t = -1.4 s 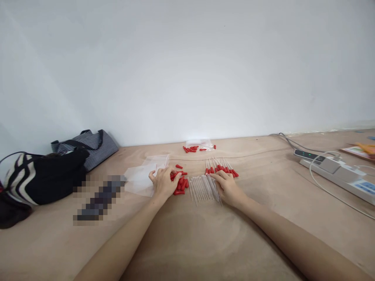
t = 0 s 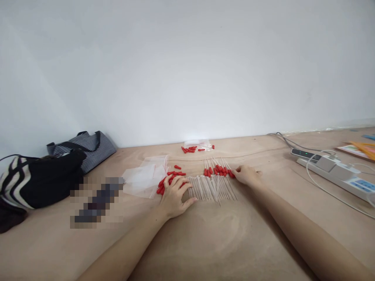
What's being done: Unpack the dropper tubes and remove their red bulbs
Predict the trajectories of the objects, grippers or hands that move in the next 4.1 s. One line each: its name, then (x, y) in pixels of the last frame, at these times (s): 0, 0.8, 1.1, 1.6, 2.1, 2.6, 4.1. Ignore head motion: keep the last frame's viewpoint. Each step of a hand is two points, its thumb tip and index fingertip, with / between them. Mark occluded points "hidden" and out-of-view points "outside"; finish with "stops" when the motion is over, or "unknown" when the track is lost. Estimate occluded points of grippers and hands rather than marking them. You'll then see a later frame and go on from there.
red rubber bulb: (234, 173) (192, 181) (195, 188) (196, 191) (172, 173) hidden hidden
clear glass dropper tube: (228, 166) (204, 174) (203, 185) (204, 191) (213, 186) hidden hidden
red rubber bulb: hidden hidden hidden hidden hidden (231, 174) (217, 168)
clear glass dropper tube: hidden hidden hidden hidden hidden (225, 166) (205, 176)
left hand: (196, 199)/(193, 189) (195, 182)/(196, 182) (194, 188)/(196, 188) (190, 190)/(196, 193) (176, 171)/(177, 171) (169, 167)/(165, 174) (201, 186)/(205, 184)
right hand: (232, 170)/(236, 176) (210, 179)/(212, 181) (205, 188)/(200, 185) (212, 193)/(196, 191) (213, 182)/(206, 178) (203, 184)/(200, 184) (215, 171)/(216, 177)

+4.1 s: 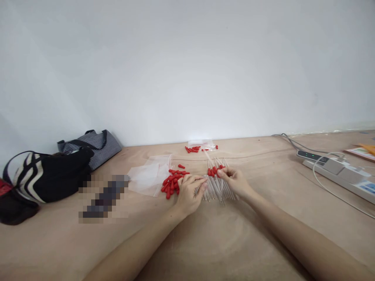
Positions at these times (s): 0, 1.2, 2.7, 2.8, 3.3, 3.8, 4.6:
red rubber bulb: (221, 168) (201, 191) hidden hidden hidden hidden hidden
clear glass dropper tube: (210, 175) (209, 190) hidden hidden hidden hidden hidden
red rubber bulb: hidden (229, 171) hidden hidden (230, 172) (228, 167) (200, 186)
clear glass dropper tube: hidden (225, 163) hidden hidden (225, 164) (220, 160) (210, 185)
left hand: (206, 185)/(209, 183) (195, 190)/(201, 190) (192, 189)/(188, 186) (200, 199)/(193, 191) (207, 203)/(197, 192) (202, 192)/(199, 188) (201, 186)/(202, 185)
right hand: (219, 170)/(220, 176) (213, 191)/(202, 192) (218, 171)/(216, 173) (228, 166)/(226, 168) (228, 167)/(231, 174) (225, 166)/(222, 167) (210, 185)/(209, 180)

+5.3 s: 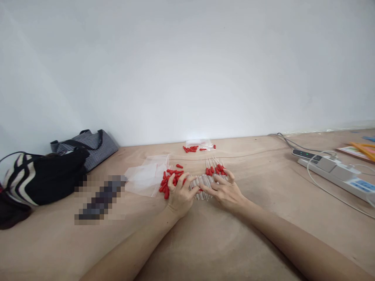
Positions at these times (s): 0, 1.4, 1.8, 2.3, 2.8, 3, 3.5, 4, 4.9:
red rubber bulb: hidden (226, 172) (224, 170) (219, 172) (196, 184) (200, 190) (200, 192) (171, 173) hidden
clear glass dropper tube: hidden (222, 164) (221, 163) (207, 177) (205, 182) (208, 188) (209, 192) (223, 178) (219, 185)
left hand: (196, 187)/(198, 189) (171, 172)/(171, 174) (199, 192)/(197, 193) (200, 184)/(203, 185) (199, 185)/(197, 185) (200, 189)/(200, 188) (194, 190)/(200, 192) (174, 172)/(172, 171) (199, 194)/(198, 190)
right hand: (215, 189)/(198, 187) (231, 165)/(231, 168) (222, 170)/(226, 172) (215, 175)/(217, 177) (208, 186)/(203, 181) (209, 188)/(200, 189) (213, 190)/(197, 192) (224, 175)/(217, 171) (219, 176)/(217, 178)

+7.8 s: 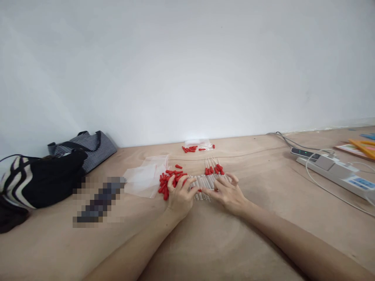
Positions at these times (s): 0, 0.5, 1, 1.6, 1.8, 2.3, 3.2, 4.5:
red rubber bulb: (199, 190) (166, 173) hidden hidden hidden hidden hidden hidden
clear glass dropper tube: (208, 190) (218, 180) (215, 186) hidden hidden hidden hidden hidden
red rubber bulb: hidden hidden hidden hidden (222, 169) (225, 168) (202, 189) (174, 165)
clear glass dropper tube: hidden hidden hidden hidden (218, 162) (221, 161) (210, 188) (223, 179)
left hand: (193, 187)/(196, 189) (172, 172)/(167, 171) (187, 181)/(186, 180) (192, 185)/(191, 187) (192, 186)/(191, 187) (192, 186)/(192, 187) (201, 190)/(203, 186) (179, 165)/(176, 167)
right hand: (218, 187)/(203, 187) (221, 180)/(213, 175) (217, 180)/(212, 182) (223, 169)/(221, 169) (220, 164)/(224, 162) (223, 165)/(222, 168) (211, 188)/(206, 188) (224, 177)/(218, 177)

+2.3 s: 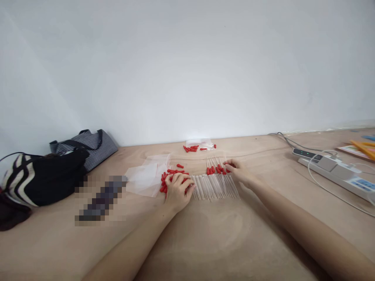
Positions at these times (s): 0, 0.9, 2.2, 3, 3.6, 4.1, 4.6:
red rubber bulb: (227, 168) (203, 189) (176, 164) hidden hidden hidden hidden
clear glass dropper tube: (223, 161) (212, 187) (224, 179) (226, 182) hidden hidden hidden
red rubber bulb: hidden hidden hidden (222, 168) (225, 166) (227, 164) (207, 188)
clear glass dropper tube: hidden hidden hidden (218, 161) (222, 155) (224, 151) (221, 183)
left hand: (194, 185)/(194, 186) (203, 189)/(204, 186) (180, 165)/(178, 167) (215, 205)/(217, 197) (216, 203)/(218, 199) (215, 202)/(218, 196) (209, 190)/(209, 182)
right hand: (224, 165)/(224, 167) (213, 188)/(208, 187) (225, 177)/(219, 176) (225, 174)/(222, 177) unknown

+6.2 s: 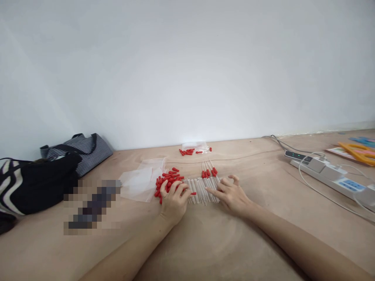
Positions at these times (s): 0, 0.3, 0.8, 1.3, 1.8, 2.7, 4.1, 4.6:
red rubber bulb: (193, 194) (170, 179) (162, 174) hidden hidden hidden hidden hidden
clear glass dropper tube: (210, 193) (214, 180) hidden hidden hidden hidden hidden hidden
red rubber bulb: hidden hidden hidden (216, 172) (217, 166) (200, 192) (155, 174) (153, 176)
clear glass dropper tube: hidden hidden hidden (211, 164) (213, 154) (209, 192) hidden hidden
left hand: (191, 192)/(193, 195) (175, 177)/(172, 176) (165, 173)/(160, 175) (158, 172)/(157, 176) (166, 173)/(165, 174) (199, 193)/(200, 194) (157, 174)/(156, 175) (158, 174)/(157, 177)
right hand: (219, 193)/(206, 189) (215, 181)/(209, 176) (207, 180)/(205, 177) (215, 169)/(218, 173) (215, 163)/(215, 165) (204, 194)/(205, 194) (196, 172)/(197, 179) (199, 172)/(201, 174)

